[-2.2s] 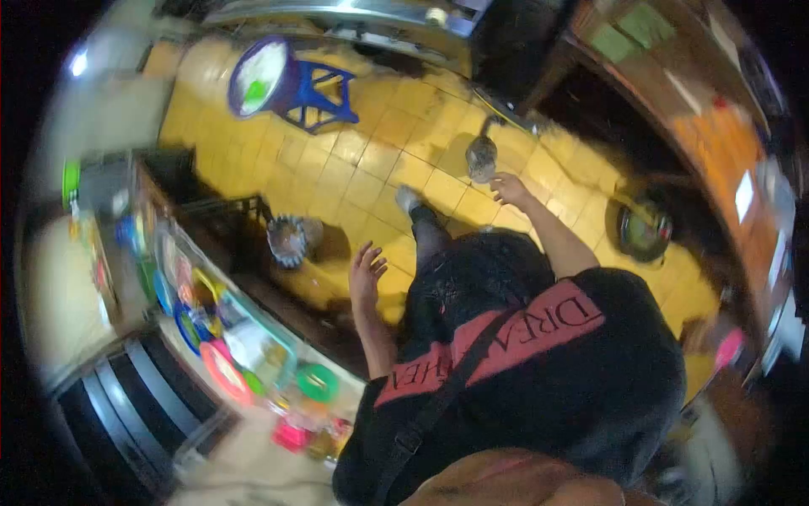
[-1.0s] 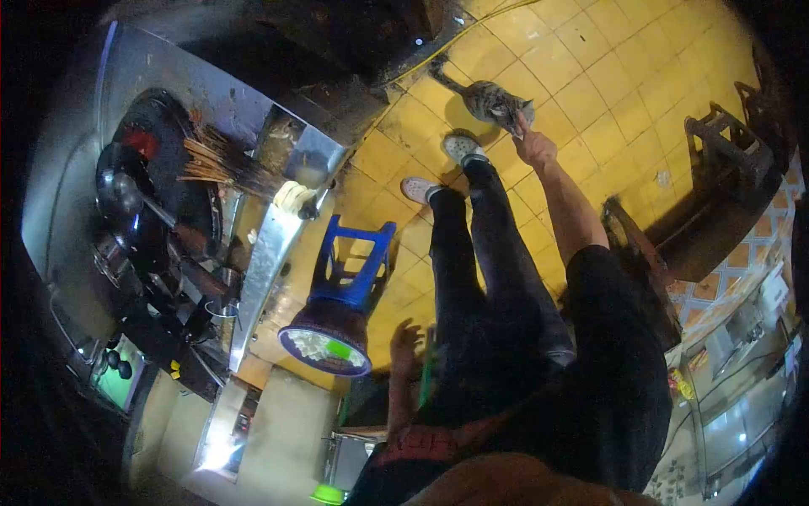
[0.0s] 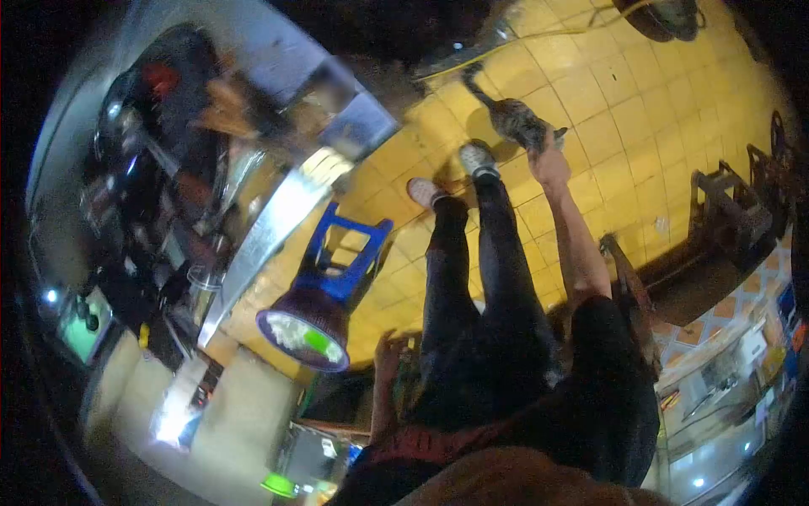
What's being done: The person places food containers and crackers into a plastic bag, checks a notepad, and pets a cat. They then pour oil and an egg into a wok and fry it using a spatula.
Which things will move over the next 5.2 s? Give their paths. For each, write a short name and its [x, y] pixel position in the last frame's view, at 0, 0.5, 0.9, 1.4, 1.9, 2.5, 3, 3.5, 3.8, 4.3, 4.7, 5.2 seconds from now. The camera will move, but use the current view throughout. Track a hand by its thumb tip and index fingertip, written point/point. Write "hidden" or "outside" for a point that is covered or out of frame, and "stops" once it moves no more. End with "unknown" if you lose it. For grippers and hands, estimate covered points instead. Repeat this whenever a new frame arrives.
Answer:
long metal ladle with dark grip: [152, 145] [152, 145] [128, 144] [149, 154] [160, 136] stops
left hand: [397, 340]/[394, 331] [336, 334]/[334, 319] [206, 256]/[214, 247] [191, 280]/[195, 277] [293, 263]/[305, 260] [688, 213]/[677, 204] [739, 264]/[734, 260] [700, 277]/[694, 275] [695, 270]/[687, 264] [703, 293]/[698, 285] [581, 336]/[581, 332] [496, 370]/[494, 374]
right hand: [532, 153]/[551, 134] [168, 238]/[168, 182] [150, 228]/[139, 198] [167, 260]/[154, 229] [448, 288]/[450, 285] [618, 404]/[608, 404] [687, 372]/[679, 370] [736, 339]/[731, 340] [733, 316]/[727, 317] [731, 308]/[726, 309] [718, 302]/[708, 312] [607, 347]/[610, 336]

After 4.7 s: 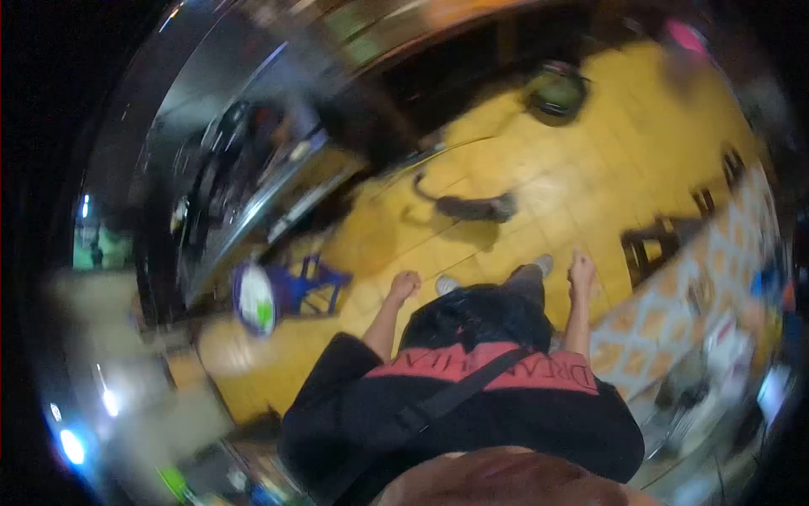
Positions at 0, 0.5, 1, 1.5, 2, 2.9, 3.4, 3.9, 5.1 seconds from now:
long metal ladle with dark grip: [256, 133] [256, 133] [245, 145] [219, 131] [210, 138] [208, 134] [201, 131] [222, 136] [206, 126]
left hand: [415, 272]/[418, 274] [381, 361]/[379, 366] [319, 301]/[325, 302] [301, 291]/[307, 292] [267, 263]/[272, 264] [263, 253]/[269, 255] [256, 234]/[261, 238] [255, 223]/[259, 228] [237, 215]/[229, 213]
right hand: [575, 246]/[572, 263] [379, 207]/[384, 204] [241, 163]/[246, 166] [214, 152]/[216, 149] [199, 152]/[200, 152] [201, 147]/[204, 147] [195, 137]/[195, 139] [224, 146]/[226, 147] [210, 137]/[211, 129]

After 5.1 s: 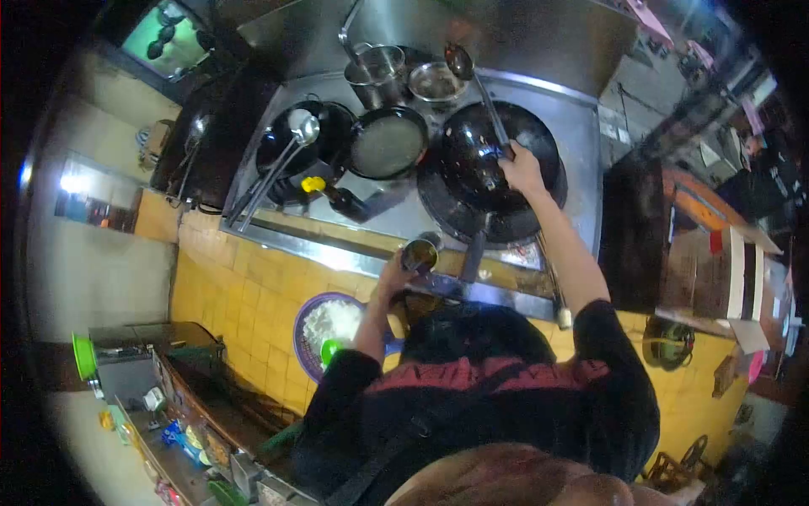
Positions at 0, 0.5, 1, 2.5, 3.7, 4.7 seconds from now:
long metal ladle with dark grip: [485, 104] [474, 100] [528, 176] [585, 269] [582, 262] [582, 262]
stainless steel mug: [420, 256] [423, 255] [417, 247] [534, 216] [541, 250] [488, 229]
small metal stirring utensil: hidden hidden hidden [518, 216] [526, 255] [468, 233]
left hand: [417, 270]/[402, 244] [413, 264]/[407, 254] [407, 254]/[406, 259] [515, 221]/[521, 198] [529, 264]/[522, 239] [467, 243]/[461, 215]
right hand: [504, 156]/[509, 142] [483, 124]/[484, 129] [553, 233]/[551, 227] [580, 333]/[580, 334] [727, 282]/[726, 282] [505, 278]/[507, 274]

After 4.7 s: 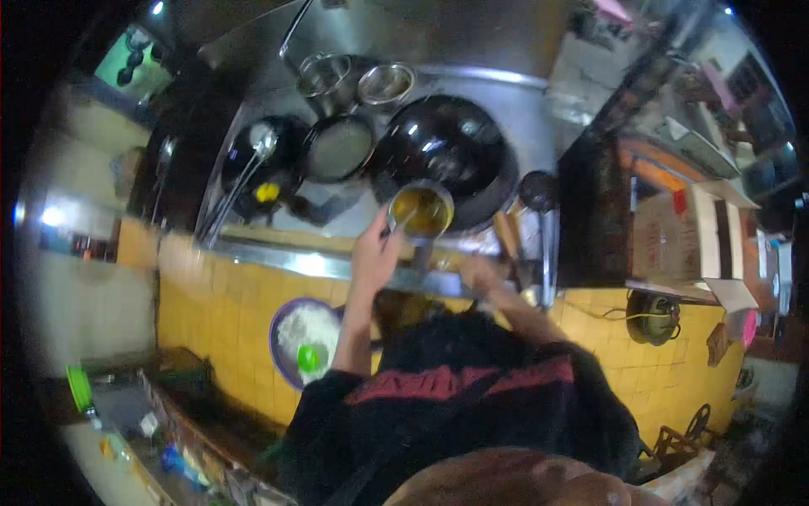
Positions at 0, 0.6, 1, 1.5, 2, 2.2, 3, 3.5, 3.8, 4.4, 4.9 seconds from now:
stainless steel mug: [420, 213] [399, 239] [489, 316] [480, 448] [437, 502] outside [496, 487] outside outside outside outside
small metal stirring utensil: [404, 220] [386, 244] hidden hidden hidden hidden [499, 483] outside outside outside outside
egg: [465, 267] [471, 267] [479, 295] [474, 393] [451, 444] [439, 450] [375, 454] stops
left hand: [398, 228]/[391, 202] [375, 251]/[375, 227] [465, 320]/[478, 302] [474, 443]/[486, 438] [442, 500]/[449, 496] outside/[434, 505] [503, 484]/[502, 482] outside outside outside outside
right hand: [463, 266]/[465, 262] [460, 268]/[468, 264] [489, 335]/[502, 329] [481, 453]/[482, 455] outside outside [373, 501]/[370, 499] outside outside outside outside

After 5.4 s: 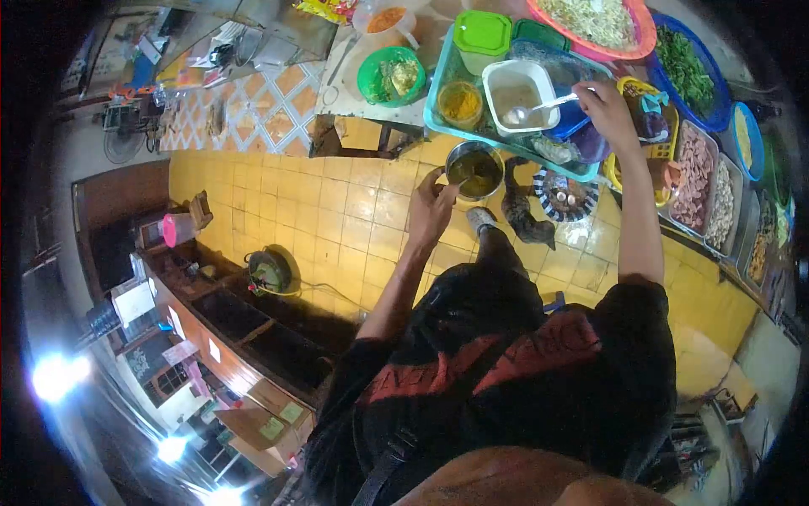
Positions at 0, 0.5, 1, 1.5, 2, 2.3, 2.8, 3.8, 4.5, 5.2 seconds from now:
stainless steel mug: [474, 171] [475, 160] [434, 183] [360, 362] [409, 445] [408, 464] [399, 472] [415, 486] [414, 487] [411, 477]
small metal stirring utensil: [463, 183] [465, 173] [403, 288] [357, 373] [400, 449] [400, 468] [388, 475] [406, 489] stops
metal seasoning spoon: [541, 106] [541, 105] [467, 171] hidden hidden hidden hidden hidden hidden hidden
left hand: [455, 183]/[445, 168] [457, 175]/[442, 161] [413, 209]/[398, 197] [355, 389]/[345, 385] [411, 463]/[409, 464] [412, 479]/[411, 481] [404, 485]/[405, 488] [419, 498]/[420, 500] [418, 499]/[418, 501] [413, 492]/[413, 493]
right hand: [576, 87]/[576, 91] [582, 87]/[579, 90] [462, 184]/[453, 161] [355, 370]/[352, 369] [391, 451]/[393, 446] [388, 469]/[392, 466] [383, 477]/[386, 473] [400, 493]/[404, 490] [398, 492]/[400, 488] [400, 497]/[403, 494]

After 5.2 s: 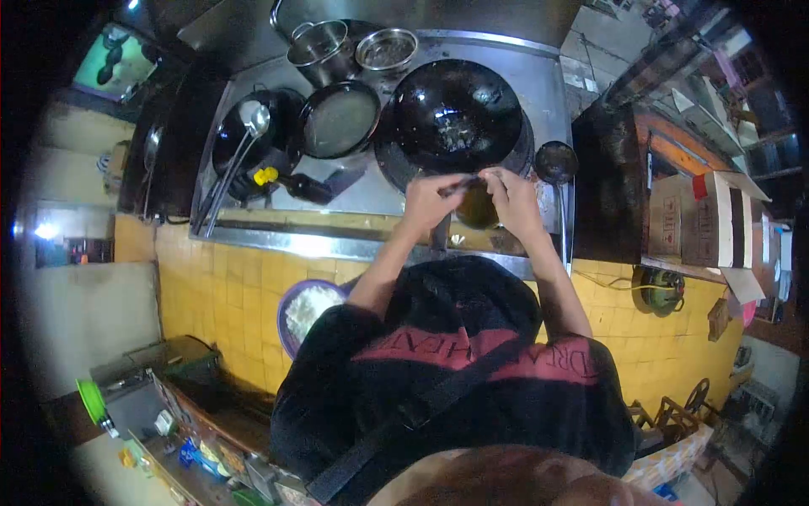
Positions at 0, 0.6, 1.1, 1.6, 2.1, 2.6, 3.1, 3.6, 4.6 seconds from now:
stainless steel mug: [477, 204] [445, 114] [442, 85] [430, 97] [403, 211] [387, 230] stops
long metal spatula: [227, 162] [227, 162] [227, 162] [227, 162] [227, 162] [227, 162] [227, 173] [226, 169] [504, 226]
left hand: [463, 188]/[462, 173] [454, 113]/[457, 105] [453, 94]/[461, 88] [421, 89]/[407, 81] [386, 220]/[380, 219] [339, 244]/[335, 239] [207, 214]/[201, 215] [202, 194]/[202, 199] [472, 327]/[469, 321]
right hand: [492, 177]/[486, 176] [563, 265]/[569, 257] [565, 342]/[573, 339] [573, 279]/[581, 270] [548, 250]/[549, 240] [522, 251]/[524, 239] [520, 272]/[524, 262] [555, 314]/[561, 309] [520, 304]/[511, 284]

